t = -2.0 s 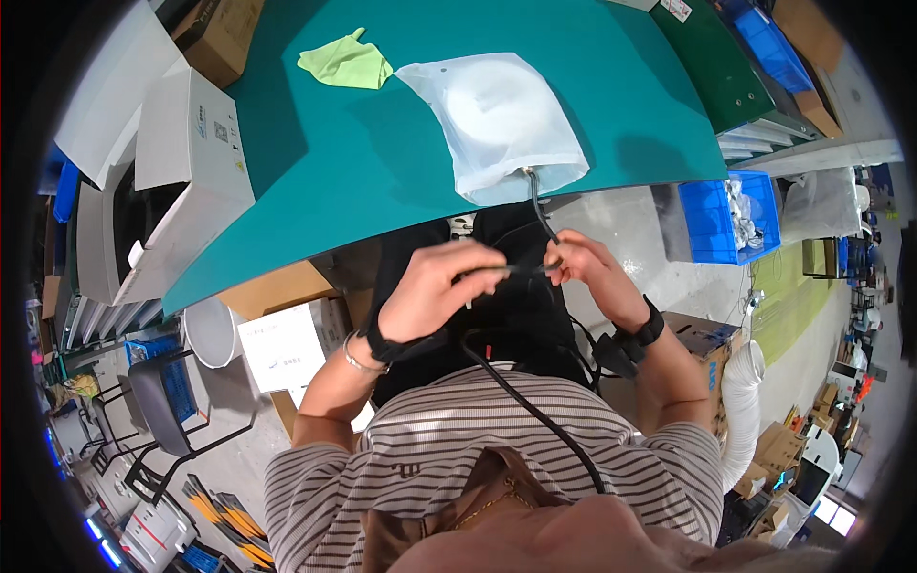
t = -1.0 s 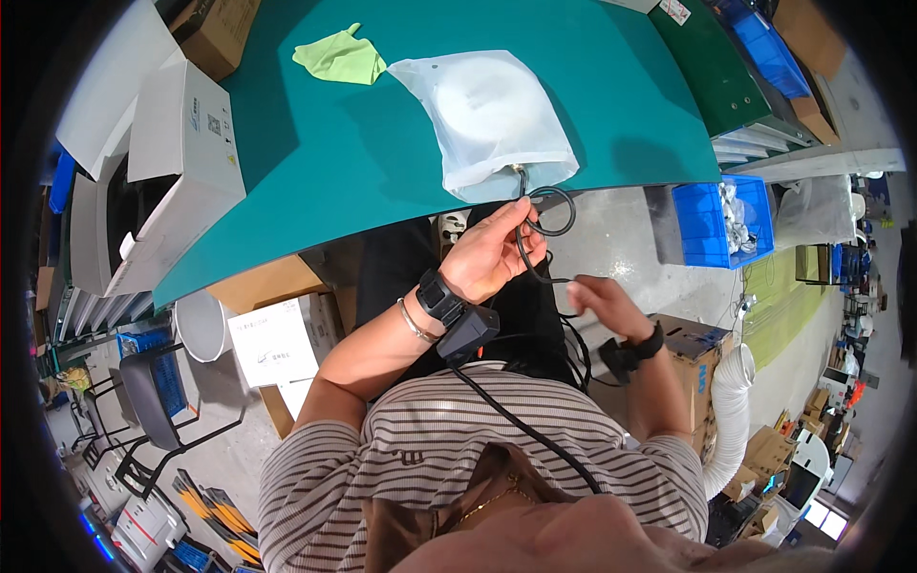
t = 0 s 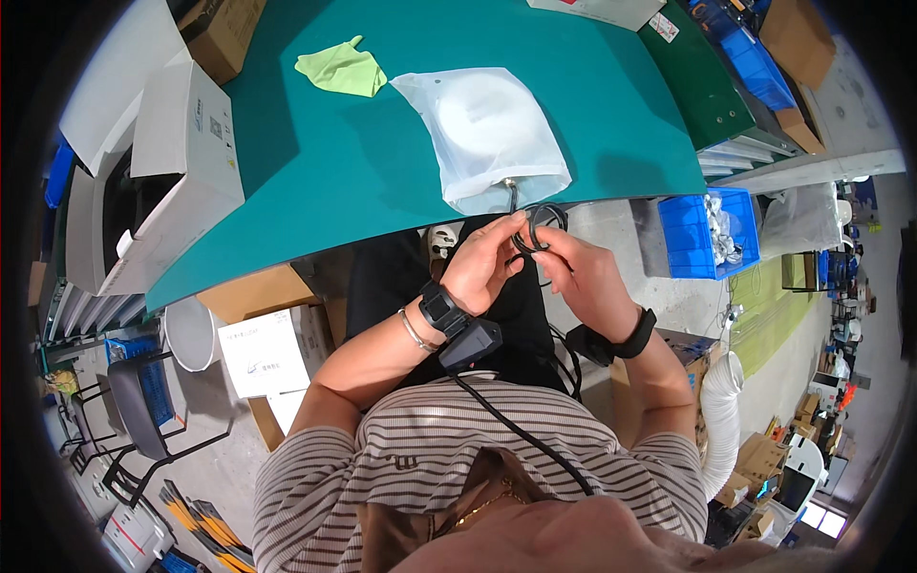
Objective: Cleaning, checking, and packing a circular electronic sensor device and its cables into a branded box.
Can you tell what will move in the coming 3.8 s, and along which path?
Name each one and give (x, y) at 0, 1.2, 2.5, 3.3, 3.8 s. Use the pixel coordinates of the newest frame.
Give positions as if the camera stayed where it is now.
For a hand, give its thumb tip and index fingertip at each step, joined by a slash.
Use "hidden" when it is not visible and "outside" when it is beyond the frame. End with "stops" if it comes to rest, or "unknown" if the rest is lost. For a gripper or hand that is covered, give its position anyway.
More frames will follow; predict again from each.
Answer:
black cable with metal connector: (540, 229) (539, 228) (532, 223) (528, 235) (524, 238)
left hand: (517, 213)/(522, 231) (510, 225)/(524, 237) (509, 227)/(530, 230) (498, 230)/(511, 242) (500, 235)/(511, 247)
right hand: (541, 257)/(536, 234) (577, 286)/(589, 278) (523, 256)/(531, 239) (655, 250)/(650, 260) (620, 273)/(615, 296)

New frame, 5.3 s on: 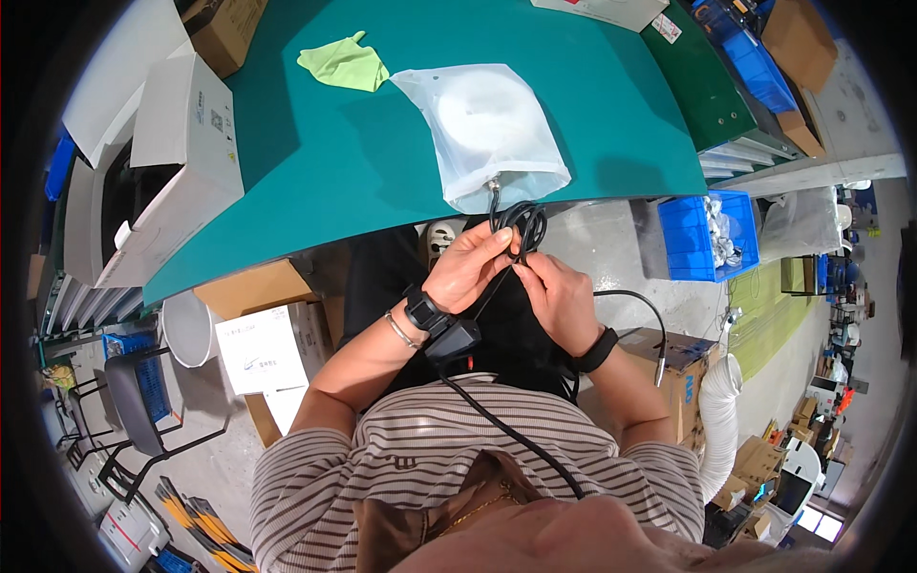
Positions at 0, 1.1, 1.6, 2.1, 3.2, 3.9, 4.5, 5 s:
right hand: (524, 269)/(527, 264) (533, 274)/(550, 238) (540, 270)/(562, 222) (539, 267)/(551, 214) (616, 244)/(608, 268) (545, 249)/(547, 248) (513, 266)/(534, 272) (541, 262)/(557, 258)

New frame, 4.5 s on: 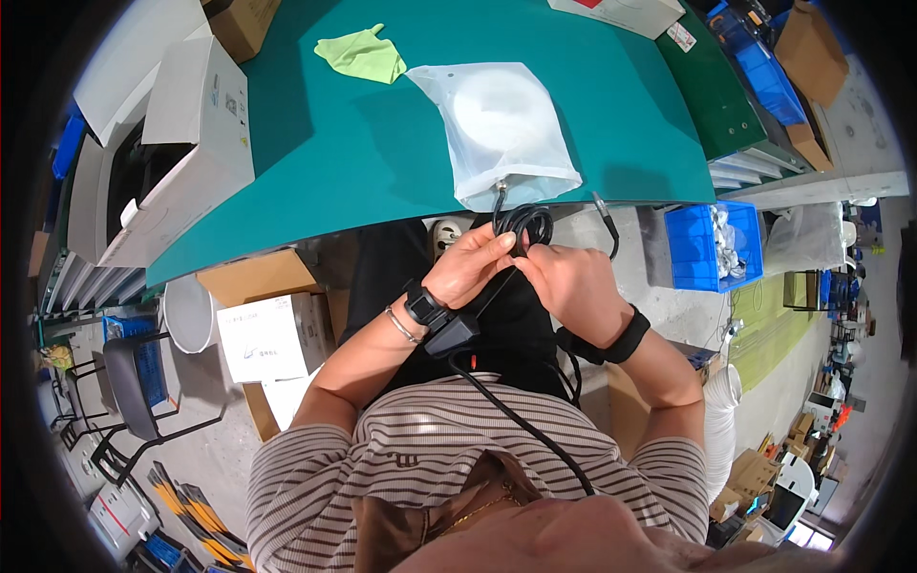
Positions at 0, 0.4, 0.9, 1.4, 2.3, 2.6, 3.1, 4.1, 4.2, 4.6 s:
round sensor in white plastic bag: (500, 127) (500, 127) (500, 127) (500, 127) (500, 127) (500, 127) (500, 127) (500, 127) (500, 127) (512, 113)
black cable with metal connector: (526, 228) (523, 228) (524, 233) (517, 229) (525, 230) (527, 230) (516, 232) (546, 220) (558, 213) (565, 210)
left hand: (506, 236)/(526, 239) (510, 235)/(526, 239) (504, 233)/(518, 249) (507, 233)/(521, 242) (526, 234)/(528, 227) (522, 235)/(529, 217) (517, 265)/(492, 211) (480, 204)/(469, 165) (486, 197)/(490, 174) (532, 182)/(534, 171)
right hand: (522, 264)/(542, 271) (550, 261)/(567, 258) (587, 248)/(587, 232) (537, 245)/(535, 233) (543, 253)/(558, 224) (538, 230)/(542, 215) (537, 233)/(534, 207) (534, 201)/(571, 184) (545, 194)/(594, 168) (558, 186)/(563, 148)

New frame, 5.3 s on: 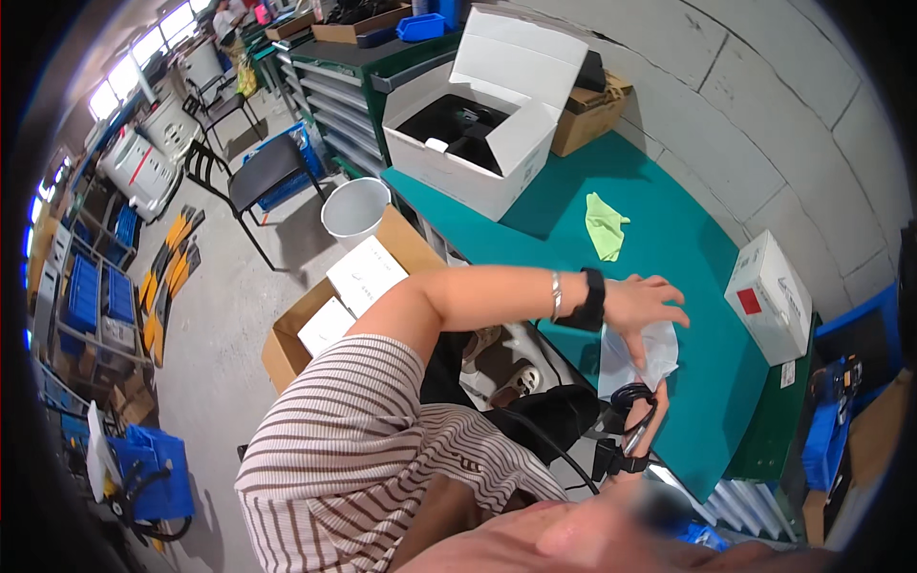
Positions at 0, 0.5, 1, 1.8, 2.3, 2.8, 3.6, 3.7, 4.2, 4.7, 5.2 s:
round sensor in white plastic bag: (639, 352) (644, 355) (539, 175) (460, 111) (459, 114) (460, 136) (451, 137) (453, 137) (428, 121) stops
black cable with metal connector: (630, 404) (651, 396) (584, 234) (500, 129) (489, 150) (509, 172) (508, 170) (507, 167) (484, 169) (490, 166) (498, 170)
left hand: (627, 361)/(676, 329) (615, 350)/(675, 343) (500, 185)/(554, 116) (448, 137)/(467, 90) (453, 151)/(472, 104) (448, 169)/(470, 128) (452, 163)/(462, 139) (452, 169)/(453, 147) (494, 152)/(468, 158) (476, 163)/(465, 163) (473, 179)/(484, 155)
right hand: (639, 384)/(647, 366) (654, 386)/(666, 363) (588, 211)/(574, 192) (491, 128)/(496, 129) (490, 147)/(497, 145) (507, 166)/(518, 173) (499, 170)/(513, 173) (498, 167)/(510, 171) (500, 172)/(505, 176) (497, 178)/(507, 180) (511, 188)/(511, 159)

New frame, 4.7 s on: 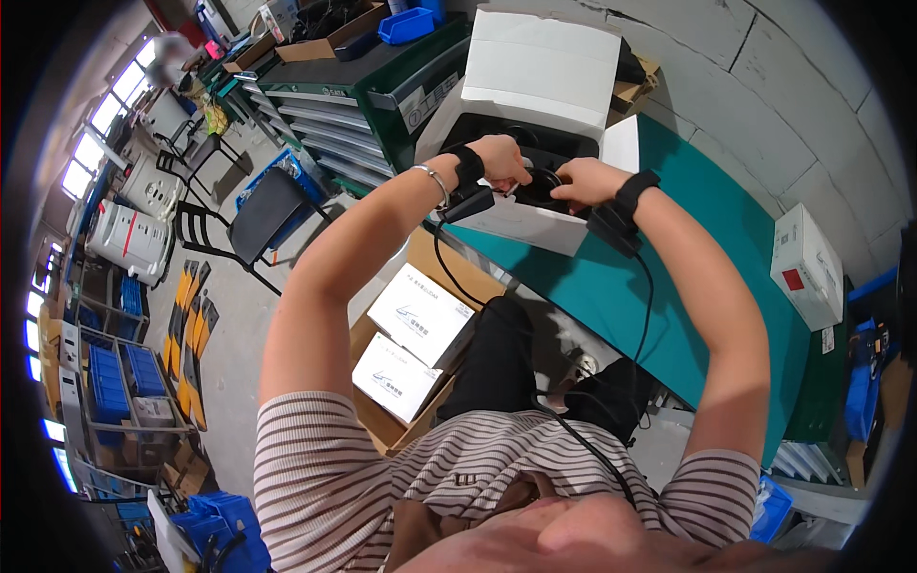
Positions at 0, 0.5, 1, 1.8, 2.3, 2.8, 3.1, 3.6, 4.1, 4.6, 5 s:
black cable with metal connector: (542, 183) (550, 187) (551, 185) (548, 195) (549, 194) (560, 195) (555, 199) (563, 196) (566, 199) (570, 201) (562, 192)
left hand: (527, 183)/(511, 182) (526, 201)/(530, 169) (534, 196)/(534, 171) (517, 199)/(530, 194) (539, 199)/(534, 182) (537, 202)/(526, 195) (530, 203)/(529, 201) (542, 215)/(533, 207) (548, 215)/(538, 204) (552, 214)/(541, 203) (556, 196)/(542, 198)
right hand: (553, 196)/(560, 194) (568, 205)/(562, 172) (567, 197)/(556, 166) (563, 192)/(559, 176) (562, 196)/(553, 178) (566, 199)/(563, 188) (566, 207)/(563, 193) (574, 203)/(564, 186) (574, 199)/(571, 189) stops

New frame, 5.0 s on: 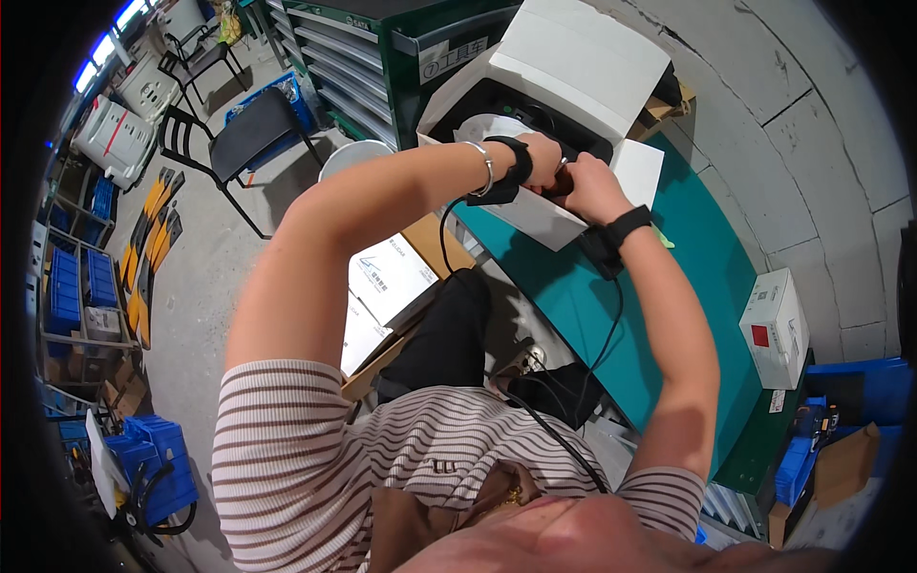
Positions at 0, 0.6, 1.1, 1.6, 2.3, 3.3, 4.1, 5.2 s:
black cable with metal connector: (560, 183) (555, 181) (556, 179) (556, 180) (556, 180) (539, 174) stops
left hand: (553, 185)/(538, 183) (539, 193)/(526, 189) (532, 191)/(525, 171) (535, 183)/(535, 165) (539, 186)/(527, 183) (498, 222)/(523, 177) (517, 205)/(519, 190) (514, 210)/(513, 194)
right hand: (564, 198)/(575, 182) (557, 198)/(559, 188) (560, 196)/(562, 175) (565, 193)/(567, 180) (566, 185)/(568, 181) (558, 175)/(551, 166) (541, 193)/(536, 173) (638, 70)/(645, 86)

